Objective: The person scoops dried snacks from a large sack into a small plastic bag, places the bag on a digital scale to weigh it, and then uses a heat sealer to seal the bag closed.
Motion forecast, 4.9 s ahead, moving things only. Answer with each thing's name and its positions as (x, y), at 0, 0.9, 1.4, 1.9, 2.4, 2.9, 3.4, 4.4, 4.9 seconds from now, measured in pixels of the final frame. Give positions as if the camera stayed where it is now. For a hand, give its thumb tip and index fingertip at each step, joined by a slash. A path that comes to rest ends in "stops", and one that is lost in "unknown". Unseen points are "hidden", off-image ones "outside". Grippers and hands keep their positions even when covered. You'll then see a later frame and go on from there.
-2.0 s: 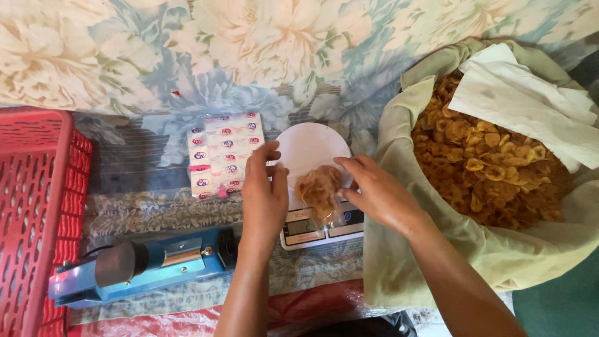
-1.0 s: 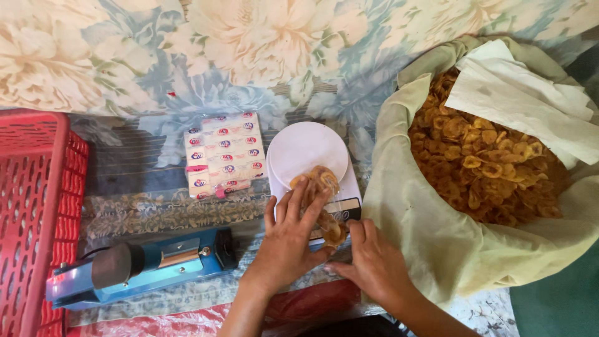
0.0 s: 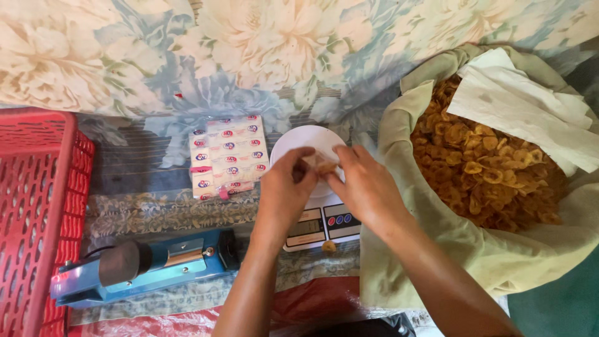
small clear plastic bag of chips: (316, 168) (311, 167) (309, 155) (313, 152) (316, 153) (315, 156) stops
single golden dried chip: (328, 247) (328, 247) (328, 247) (328, 247) (325, 244) (333, 132) hidden hidden hidden
left hand: (313, 173)/(310, 154) (298, 132)/(290, 124) (314, 179)/(289, 134) (312, 181)/(296, 137) (313, 179)/(301, 144) (313, 181)/(300, 145) (308, 176)/(293, 142) (313, 183)/(295, 139) (301, 188)/(274, 132)
right hand: (326, 177)/(336, 149) (324, 143)/(332, 144) (323, 134)/(329, 135) (356, 209)/(368, 208) (325, 252)/(336, 248) (337, 145)/(350, 141) (349, 133)/(347, 118) (340, 170)/(336, 144) (353, 171)/(345, 140)

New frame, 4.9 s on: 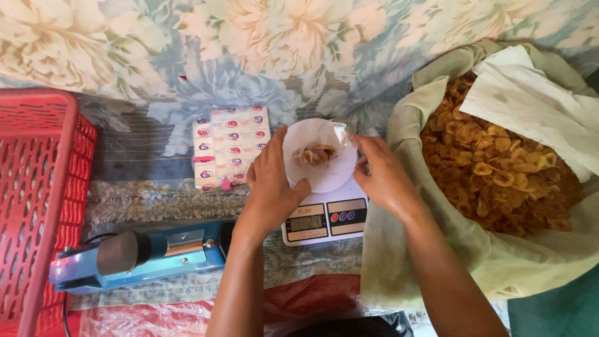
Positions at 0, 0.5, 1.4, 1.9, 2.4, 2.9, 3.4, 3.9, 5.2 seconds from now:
small clear plastic bag of chips: (317, 152) (316, 153) (312, 169) (295, 158) (301, 160) (310, 162) (320, 160) (320, 152) (321, 171)
left hand: (306, 185)/(280, 127) (288, 182)/(284, 131) (292, 151)/(290, 150) (267, 149)/(269, 148) (267, 150)/(274, 151) (274, 146)/(286, 150) (307, 144)/(306, 144) (328, 171)/(306, 132) (302, 163)/(301, 160)
right hand: (358, 169)/(352, 138) (351, 172)/(347, 140) (345, 161)/(349, 152) (356, 224)/(337, 217) (353, 228)/(335, 219) (333, 155)/(333, 152) (344, 152)/(341, 149) (356, 149)/(353, 136) (344, 145)/(334, 142)

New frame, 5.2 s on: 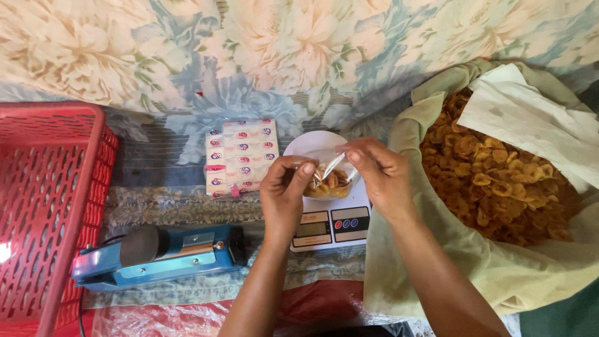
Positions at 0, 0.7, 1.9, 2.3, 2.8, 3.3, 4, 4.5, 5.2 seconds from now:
left hand: (310, 167)/(309, 165) (320, 181)/(323, 170) (341, 168)/(339, 159) (342, 164)/(336, 158) (359, 179)/(340, 153) (346, 158)/(340, 153) (315, 185)/(316, 174) (324, 192)/(317, 175) (335, 165)/(328, 163)
right hand: (350, 151)/(341, 149) (324, 161)/(325, 153) (353, 176)/(347, 167) (353, 170)/(347, 167) (355, 169)/(354, 165) (350, 173)/(345, 170) (355, 170)/(349, 164) (358, 162)/(353, 159) (343, 171)/(334, 164)

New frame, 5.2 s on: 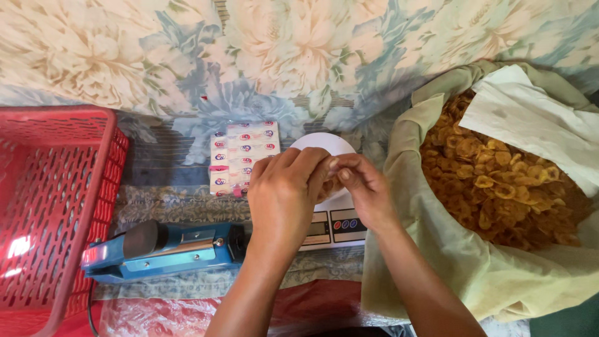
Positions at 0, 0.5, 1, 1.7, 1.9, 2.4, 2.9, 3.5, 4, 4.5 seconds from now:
small clear plastic bag of chips: (329, 184) (309, 201) (279, 230) (205, 216) (195, 243) (163, 208) (158, 212) (153, 214) (160, 211) (157, 211)
left hand: (329, 162)/(323, 160) (305, 154)/(294, 153) (249, 242)/(253, 240) (171, 251)/(190, 246) (161, 256)/(179, 250) (162, 257)/(179, 249) (146, 262)/(160, 259) (136, 264)/(158, 261) (144, 262)/(160, 261) (151, 263)/(166, 260)
right hand: (342, 170)/(335, 163) (332, 185)/(309, 186) (284, 211)/(270, 218) (173, 200)/(184, 208) (162, 202)/(173, 205) (195, 271)/(196, 234) (192, 264)/(175, 257) (198, 261)/(185, 255) (198, 264)/(182, 256) (201, 273)/(184, 266)

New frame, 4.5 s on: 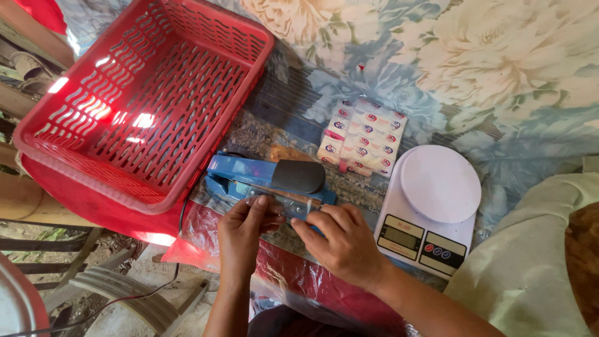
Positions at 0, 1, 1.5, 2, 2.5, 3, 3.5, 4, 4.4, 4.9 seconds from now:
left hand: (260, 200)/(270, 203) (259, 199)/(270, 205) (262, 202)/(274, 204) (268, 201)/(281, 207) (269, 201)/(283, 206) (266, 202)/(282, 206) (267, 203)/(281, 208) (275, 207)/(288, 213) (255, 196)/(259, 199) (248, 197)/(258, 204)
right hand: (307, 236)/(298, 222) (290, 222)/(287, 202) (295, 218)/(288, 209) (302, 236)/(298, 226) (317, 220)/(326, 192) (311, 204)/(316, 193) (313, 201)/(320, 190) (314, 204)/(318, 198) (311, 219)/(301, 209) (313, 223)/(308, 211)

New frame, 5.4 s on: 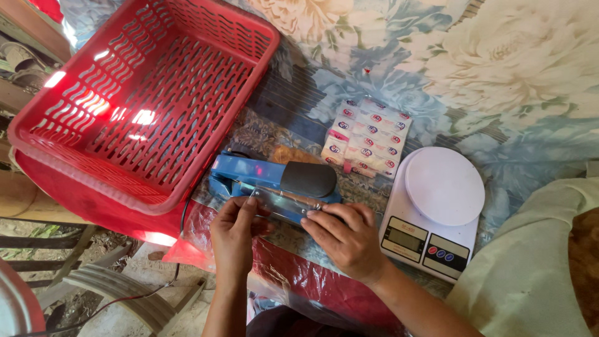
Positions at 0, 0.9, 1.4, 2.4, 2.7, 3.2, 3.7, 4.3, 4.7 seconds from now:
left hand: (250, 200)/(258, 205) (261, 196)/(267, 203) (252, 201)/(265, 205) (255, 201)/(273, 204) (276, 206)/(286, 207) (274, 207)/(285, 210) (274, 214)/(284, 219) (275, 218)/(279, 214) (274, 206)/(286, 210)
right hand: (313, 229)/(305, 221) (314, 231)/(308, 221) (310, 235)/(307, 214) (297, 216)/(296, 206) (304, 222)/(294, 209) (325, 225)/(321, 201) (255, 268)/(258, 210) (246, 276)/(245, 222) (308, 240)/(310, 207)

